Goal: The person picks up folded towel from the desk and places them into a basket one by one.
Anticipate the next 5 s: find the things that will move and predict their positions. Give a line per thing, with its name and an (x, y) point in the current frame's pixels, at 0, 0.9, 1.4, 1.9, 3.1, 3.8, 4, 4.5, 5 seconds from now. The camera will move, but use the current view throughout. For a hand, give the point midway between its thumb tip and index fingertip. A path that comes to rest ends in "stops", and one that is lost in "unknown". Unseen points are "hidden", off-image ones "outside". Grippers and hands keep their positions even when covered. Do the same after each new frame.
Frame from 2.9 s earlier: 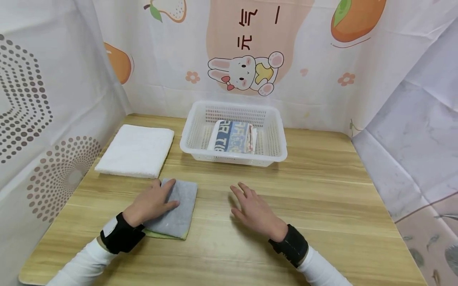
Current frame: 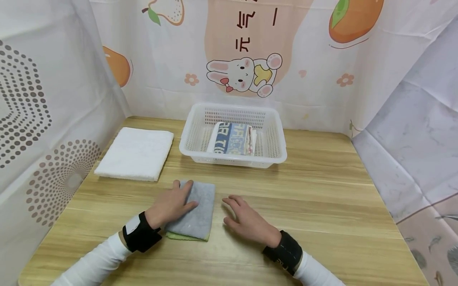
folded gray towel with green edge: (193, 211) (200, 210) (203, 211) (205, 212) (211, 212) (216, 220) (217, 219) (218, 217) (220, 209)
left hand: (197, 194) (198, 190) (197, 191) (200, 194) (206, 195) (218, 211) (218, 212) (218, 210) (219, 202)
right hand: (227, 211) (223, 211) (225, 210) (227, 209) (224, 207) (227, 211) (228, 212) (230, 210) (233, 203)

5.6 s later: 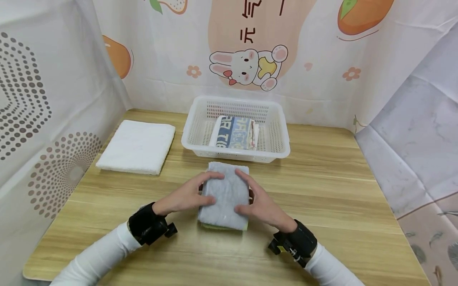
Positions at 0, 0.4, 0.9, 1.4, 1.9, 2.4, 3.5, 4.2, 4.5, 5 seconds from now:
folded gray towel with green edge: (226, 196) (227, 191) (228, 185) (230, 175) (232, 171) (232, 164) (235, 148) (240, 132) (243, 128) (245, 124)
left hand: (223, 190) (225, 185) (226, 177) (227, 168) (228, 164) (229, 157) (233, 140) (238, 127) (242, 127) (243, 123)
right hand: (239, 190) (241, 185) (243, 179) (244, 172) (246, 167) (247, 161) (250, 144) (256, 127) (258, 123) (258, 123)

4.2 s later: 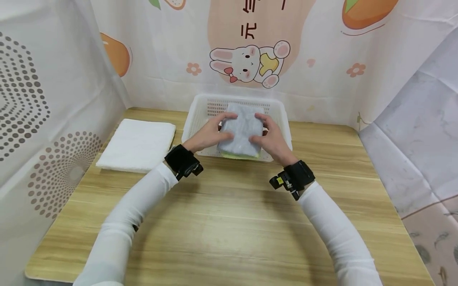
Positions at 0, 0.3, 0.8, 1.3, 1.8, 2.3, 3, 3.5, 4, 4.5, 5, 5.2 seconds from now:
folded gray towel with green edge: (241, 131) (244, 127) (246, 123) (244, 125) (244, 130) stops
right hand: (257, 126) (260, 122) (260, 121) (256, 130) (256, 135) (254, 134) stops

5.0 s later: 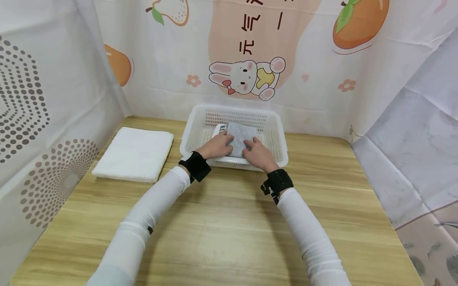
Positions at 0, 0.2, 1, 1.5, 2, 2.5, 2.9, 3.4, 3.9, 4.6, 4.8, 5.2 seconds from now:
left hand: (237, 141) (235, 142) (230, 146) (220, 147) (218, 148) (213, 148) (203, 143) (178, 139) (161, 147) unknown
right hand: (249, 144) (249, 145) (249, 144) (251, 142) (253, 146) (252, 151) stops

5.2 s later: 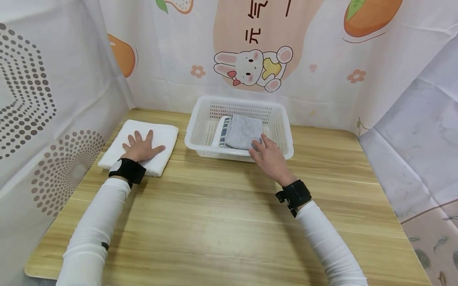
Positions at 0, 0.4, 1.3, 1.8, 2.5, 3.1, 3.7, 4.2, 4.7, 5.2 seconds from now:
left hand: (159, 138) (158, 139) (144, 139) stops

